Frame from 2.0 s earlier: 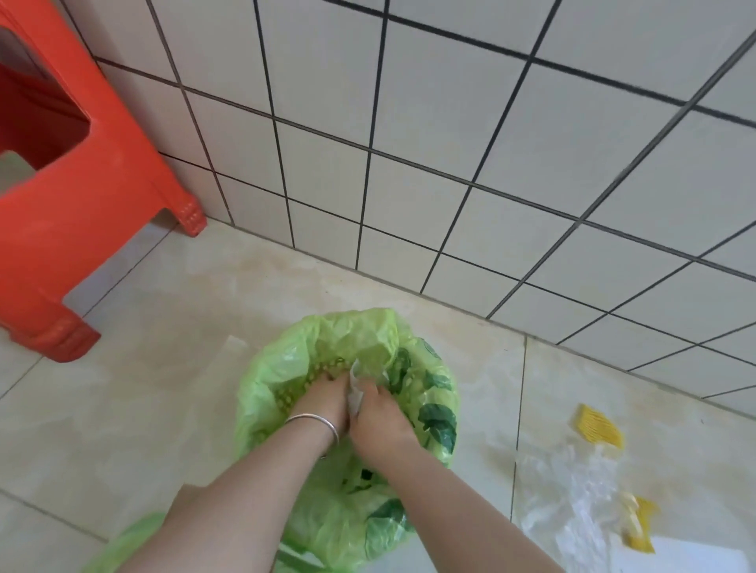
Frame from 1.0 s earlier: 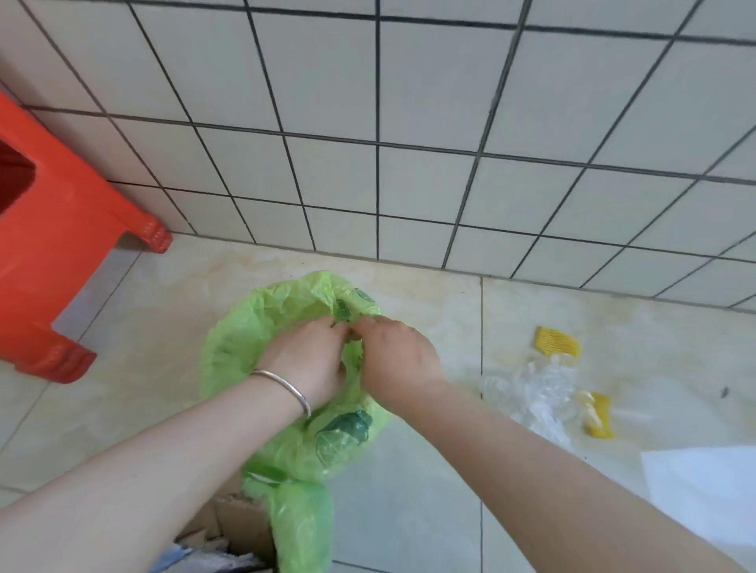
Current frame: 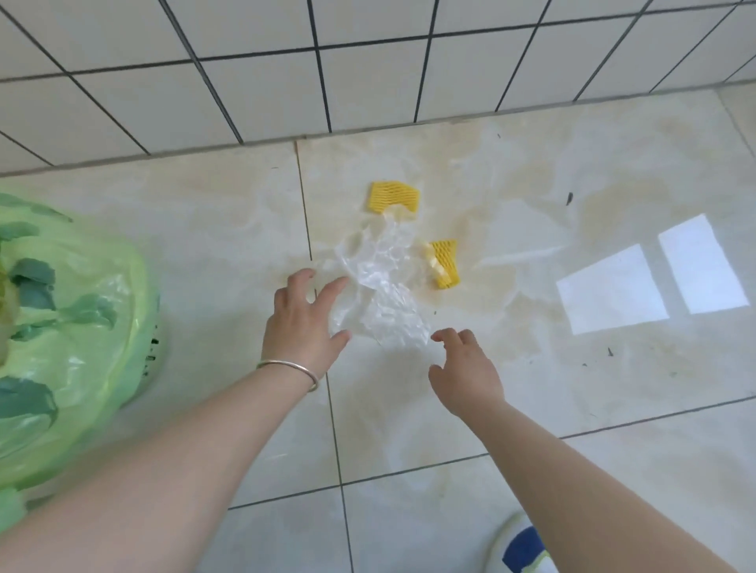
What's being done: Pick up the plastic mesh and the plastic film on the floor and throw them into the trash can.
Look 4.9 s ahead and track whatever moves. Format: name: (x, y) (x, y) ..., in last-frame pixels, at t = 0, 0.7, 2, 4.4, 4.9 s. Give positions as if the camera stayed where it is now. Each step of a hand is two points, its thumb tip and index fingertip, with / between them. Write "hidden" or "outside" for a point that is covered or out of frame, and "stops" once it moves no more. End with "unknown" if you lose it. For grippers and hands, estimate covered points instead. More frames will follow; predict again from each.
crumpled clear plastic film: (378, 281) (378, 280) (414, 237) hidden hidden
left hand: (346, 330)/(341, 276) (354, 305)/(361, 285) (401, 236)/(399, 237) unknown
right hand: (441, 363)/(435, 331) (389, 313)/(385, 292) (444, 286)/(436, 275) (8, 292)/(35, 298) (32, 301)/(67, 313)

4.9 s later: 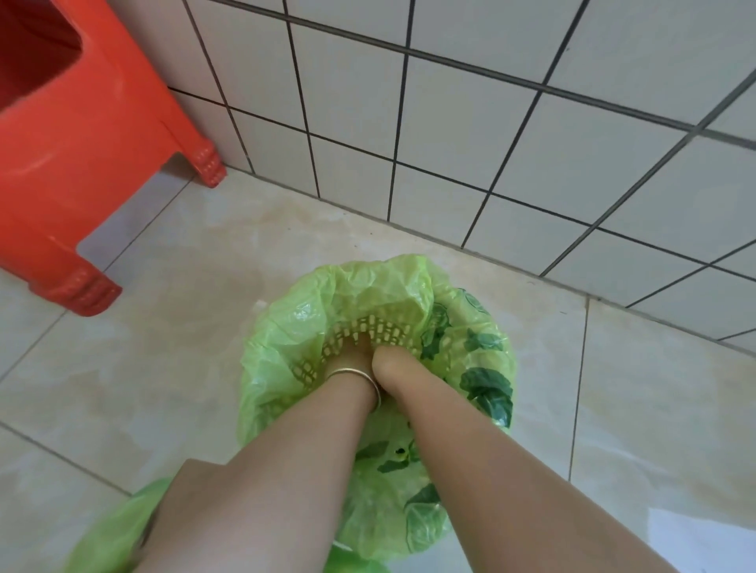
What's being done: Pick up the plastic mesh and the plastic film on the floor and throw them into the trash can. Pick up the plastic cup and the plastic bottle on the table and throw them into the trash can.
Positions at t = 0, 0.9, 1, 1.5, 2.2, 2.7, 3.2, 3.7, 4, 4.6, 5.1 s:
left hand: (369, 366)/(355, 332) (487, 453)/(477, 356) (508, 473)/(500, 378) (546, 369)/(503, 269) unknown
right hand: (384, 350)/(380, 362) (551, 461)/(557, 381) (578, 487)/(582, 405) (601, 378)/(600, 297) unknown

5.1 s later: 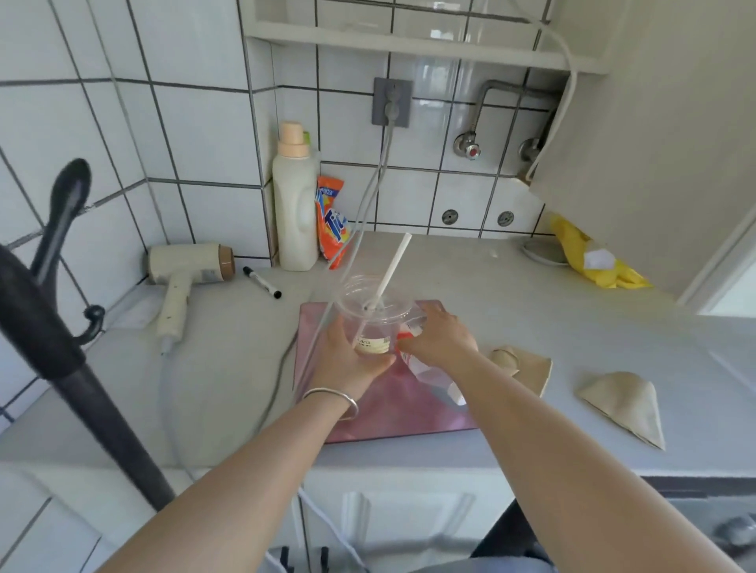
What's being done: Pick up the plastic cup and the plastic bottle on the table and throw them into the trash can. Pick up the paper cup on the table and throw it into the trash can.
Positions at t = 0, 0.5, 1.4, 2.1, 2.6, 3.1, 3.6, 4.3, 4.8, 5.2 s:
clear plastic cup with straw: (373, 319) (502, 329) hidden hidden hidden outside hidden hidden hidden hidden
clear plastic bottle with white cap: (423, 352) (546, 353) hidden hidden hidden outside hidden hidden hidden hidden
left hand: (397, 356)/(366, 314) (530, 384)/(488, 339) unknown
right hand: (397, 337)/(419, 303) (545, 351)/(577, 328) unknown

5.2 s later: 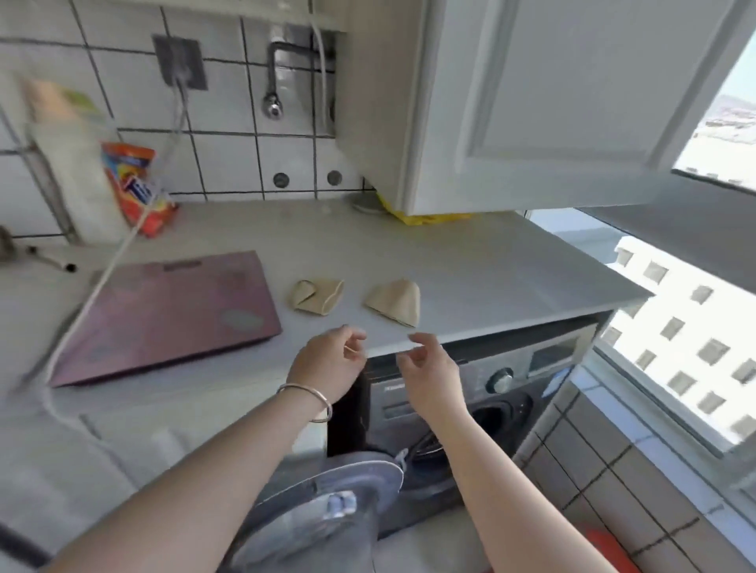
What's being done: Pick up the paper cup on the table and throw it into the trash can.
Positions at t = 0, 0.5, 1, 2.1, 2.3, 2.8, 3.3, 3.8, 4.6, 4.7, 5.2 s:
crumpled brown paper cup: (318, 295) (324, 291) (347, 292) outside hidden outside outside outside outside outside outside
flattened brown paper cup: (396, 301) (384, 297) (387, 300) hidden hidden outside outside outside outside outside outside
left hand: (361, 351)/(366, 338) (327, 295)/(316, 275) (346, 297)/(348, 274) unknown
right hand: (404, 351)/(409, 332) (370, 307)/(387, 265) (371, 303)/(401, 275) unknown

